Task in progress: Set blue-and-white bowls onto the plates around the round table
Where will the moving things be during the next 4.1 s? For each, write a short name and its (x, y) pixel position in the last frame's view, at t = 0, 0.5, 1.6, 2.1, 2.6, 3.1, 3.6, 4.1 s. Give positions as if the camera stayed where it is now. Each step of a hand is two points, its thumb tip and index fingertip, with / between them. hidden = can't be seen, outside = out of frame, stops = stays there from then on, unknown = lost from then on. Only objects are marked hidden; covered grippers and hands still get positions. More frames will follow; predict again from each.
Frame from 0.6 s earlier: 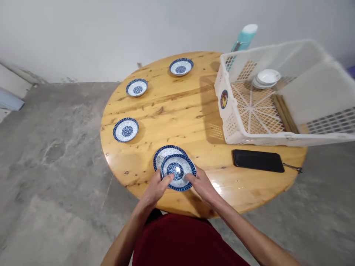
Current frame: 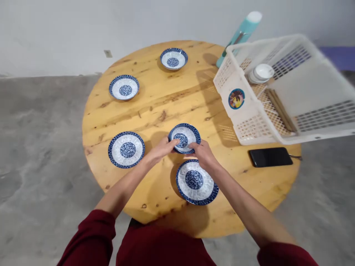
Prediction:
blue-and-white bowl: (185, 137) (171, 114) (171, 110) (201, 139) (205, 178) stops
left hand: (181, 141)/(182, 145) (165, 116)/(166, 118) (161, 104)/(162, 100) (186, 134)/(191, 128) (194, 171)/(201, 164) (195, 171)/(201, 168) (196, 174)/(203, 171) unknown
right hand: (188, 146)/(186, 142) (172, 122)/(172, 119) (182, 110)/(180, 109) (215, 143)/(209, 140) (217, 185)/(216, 180) (214, 187)/(215, 188) (214, 190)/(216, 192) (215, 190)/(217, 190)

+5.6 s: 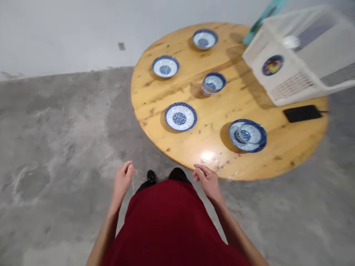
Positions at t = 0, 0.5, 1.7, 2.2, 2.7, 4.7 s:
blue-and-white bowl: (214, 82) (214, 82) (220, 87) (185, 114) (183, 115) (177, 120)
left hand: (133, 166)/(134, 164) (153, 106)/(154, 108) unknown
right hand: (197, 167)/(194, 166) (221, 98)/(218, 98) (223, 93)/(224, 91) (185, 119)/(187, 121) (179, 120)/(183, 124) unknown

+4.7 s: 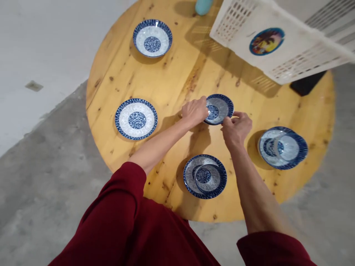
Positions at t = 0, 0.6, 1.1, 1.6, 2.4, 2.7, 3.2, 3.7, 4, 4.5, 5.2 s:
blue-and-white bowl: (218, 109) (150, 113) (141, 119) (141, 120) (141, 121) (137, 121) stops
left hand: (202, 108)/(205, 104) (134, 113)/(139, 108) (126, 120)/(133, 116) (127, 121)/(134, 117) (127, 119)/(132, 115) (100, 131)/(106, 124) (110, 198)/(116, 189) (108, 211)/(116, 198) (56, 204)/(66, 193) (31, 164)/(48, 158) (37, 97)/(52, 101)

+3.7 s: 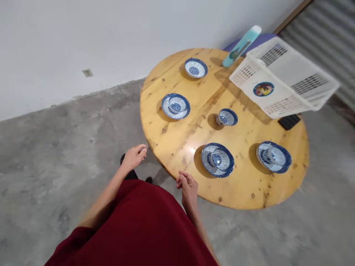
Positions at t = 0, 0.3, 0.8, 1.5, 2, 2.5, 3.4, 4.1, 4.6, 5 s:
blue-and-white bowl: (227, 117) (227, 117) (227, 117) (227, 117) (227, 117) (227, 117) (216, 97) (197, 70) (195, 71) (195, 72)
left hand: (145, 150)/(147, 149) (104, 134)/(108, 135) (97, 104)/(102, 108) (117, 68)/(119, 76) (150, 57)/(152, 65) (164, 55)/(165, 65) (193, 54)/(192, 62) (198, 59)/(198, 61) (196, 60)/(199, 65) (196, 60)/(201, 65)
right hand: (179, 174)/(178, 173) (148, 148)/(149, 149) (119, 121)/(120, 123) (126, 74)/(126, 75) (150, 62)/(150, 69) (179, 63)/(178, 67) (208, 93)/(208, 90) (192, 66)/(191, 65) stops

